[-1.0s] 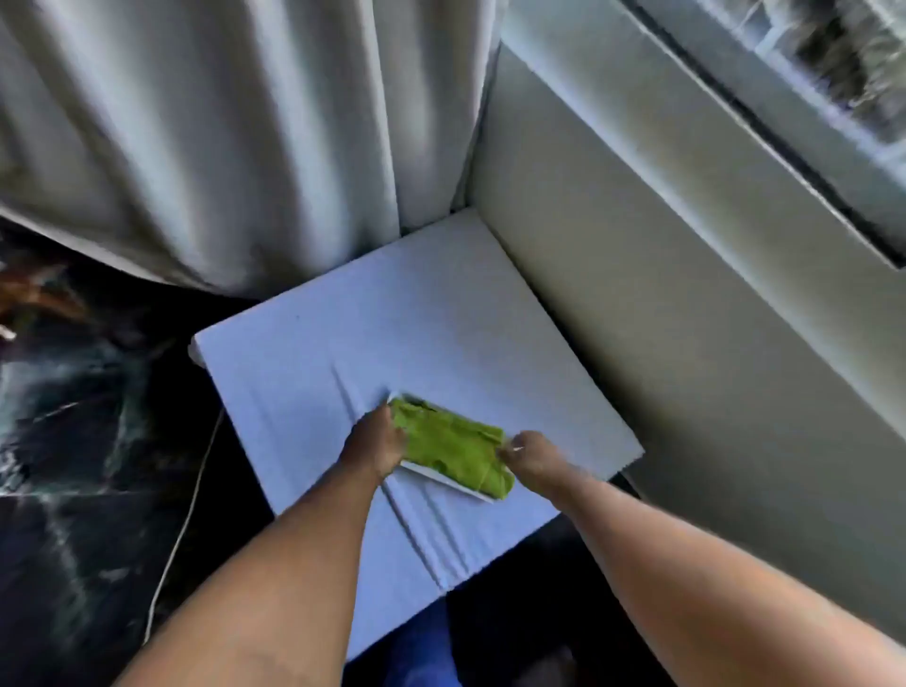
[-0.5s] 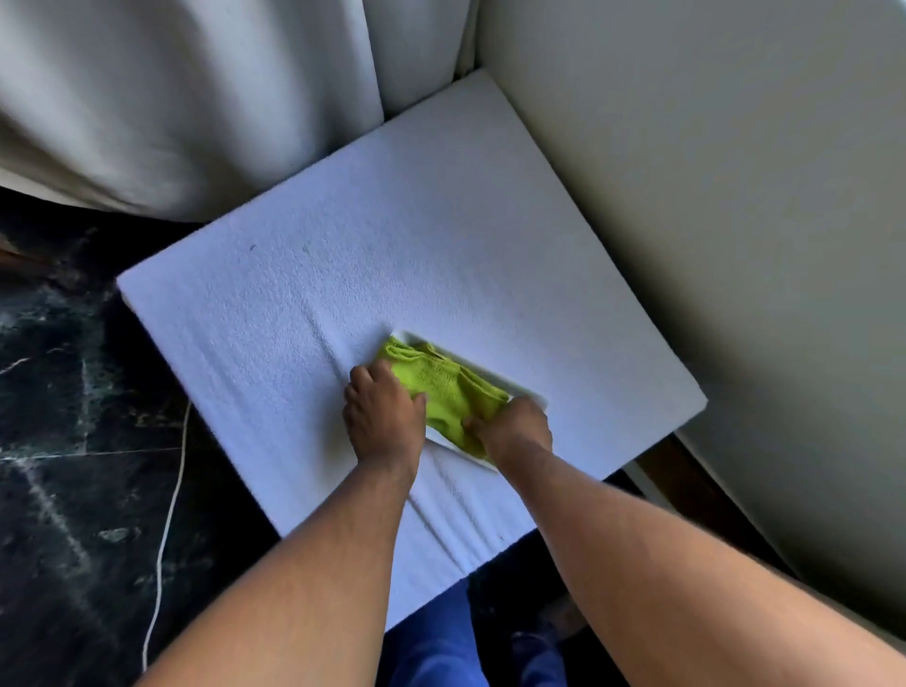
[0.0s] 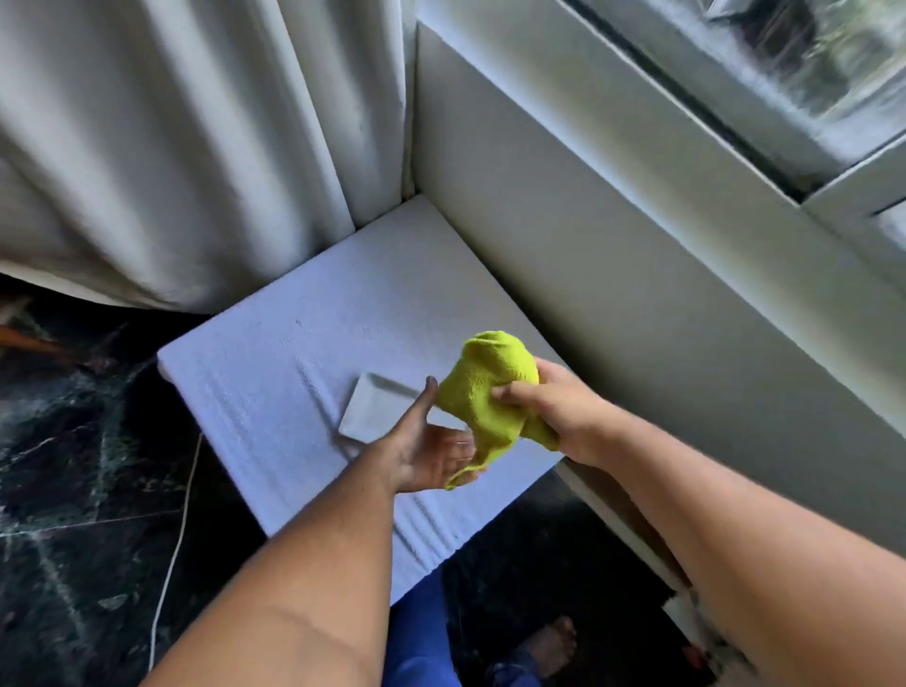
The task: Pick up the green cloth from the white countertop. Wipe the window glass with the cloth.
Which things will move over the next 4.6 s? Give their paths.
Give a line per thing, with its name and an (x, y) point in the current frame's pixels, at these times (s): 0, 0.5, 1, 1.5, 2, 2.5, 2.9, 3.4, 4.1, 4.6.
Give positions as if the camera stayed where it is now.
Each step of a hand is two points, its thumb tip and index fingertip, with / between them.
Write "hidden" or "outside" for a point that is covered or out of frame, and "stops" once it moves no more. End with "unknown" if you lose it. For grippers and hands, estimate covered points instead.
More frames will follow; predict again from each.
green cloth: (493, 397) outside hidden hidden hidden hidden hidden hidden hidden hidden
left hand: (435, 373)/(477, 431) outside unknown
right hand: (490, 400)/(487, 378) outside unknown

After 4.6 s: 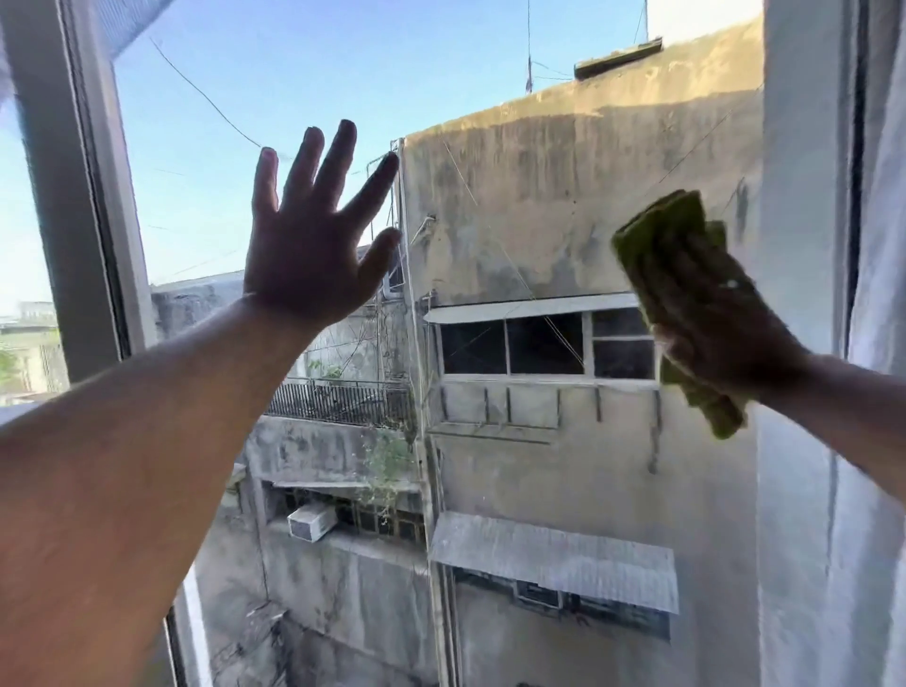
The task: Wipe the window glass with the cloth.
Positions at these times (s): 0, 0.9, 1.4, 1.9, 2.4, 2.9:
green cloth: (682, 297) (339, 489) (518, 305) (553, 259) (719, 153) (414, 496)
left hand: (392, 229)/(380, 158) (377, 221)/(375, 156) (365, 218)/(372, 157) (366, 226)/(372, 161) (368, 222)/(372, 161) (378, 352)/(345, 327)
right hand: (660, 316)/(643, 247) (360, 538)/(293, 514) (478, 310)/(493, 229) (526, 282)/(507, 192) (663, 141)/(671, 109) (427, 505)/(380, 472)

